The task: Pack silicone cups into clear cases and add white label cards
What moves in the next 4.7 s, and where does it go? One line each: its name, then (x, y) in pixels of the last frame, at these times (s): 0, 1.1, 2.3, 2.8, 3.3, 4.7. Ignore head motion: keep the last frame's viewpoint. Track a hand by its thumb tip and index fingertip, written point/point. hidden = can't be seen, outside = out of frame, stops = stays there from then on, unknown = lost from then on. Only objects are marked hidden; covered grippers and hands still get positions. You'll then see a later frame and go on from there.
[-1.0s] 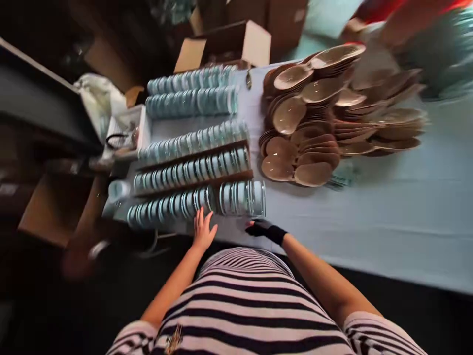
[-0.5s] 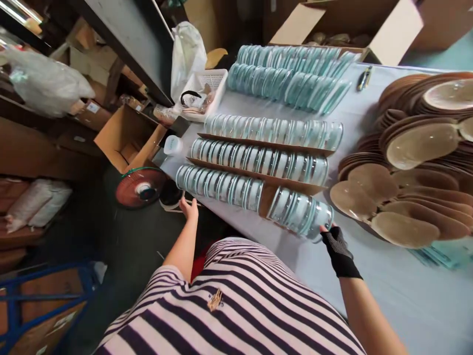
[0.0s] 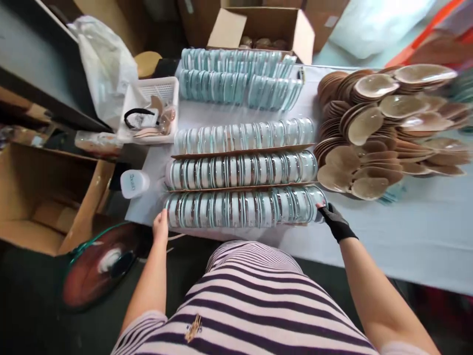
row of clear cases: (245, 208) (265, 207) stops
long brown cardboard strip: (244, 187) (251, 173) hidden hidden (225, 186) (84, 214)
long brown cardboard strip: (244, 152) (244, 152) (241, 158) (246, 148) (227, 161) (95, 207)
left hand: (166, 208)/(167, 210) (228, 166)/(230, 166) unknown

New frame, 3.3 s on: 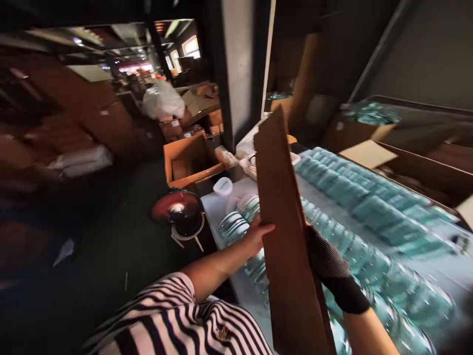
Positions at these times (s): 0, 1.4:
long brown cardboard strip: (285, 247) (202, 187)
long brown cardboard strip: (302, 232) (207, 189)
left hand: (274, 225)/(271, 213) (183, 167)/(183, 168)
right hand: (295, 235)/(292, 220) (194, 168)/(199, 170)

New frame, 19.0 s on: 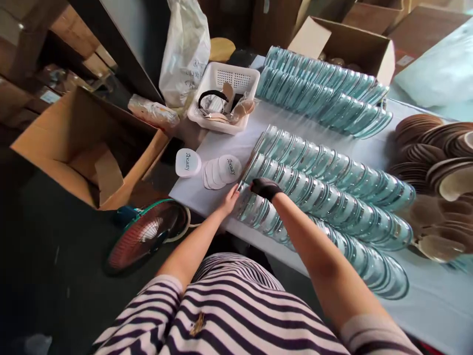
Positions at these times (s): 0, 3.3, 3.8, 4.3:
row of clear cases: (321, 242) (298, 238) (301, 239) (308, 248)
left hand: (238, 192)/(239, 185) (243, 199)/(246, 187) (245, 199)/(247, 187) (242, 194)/(245, 187)

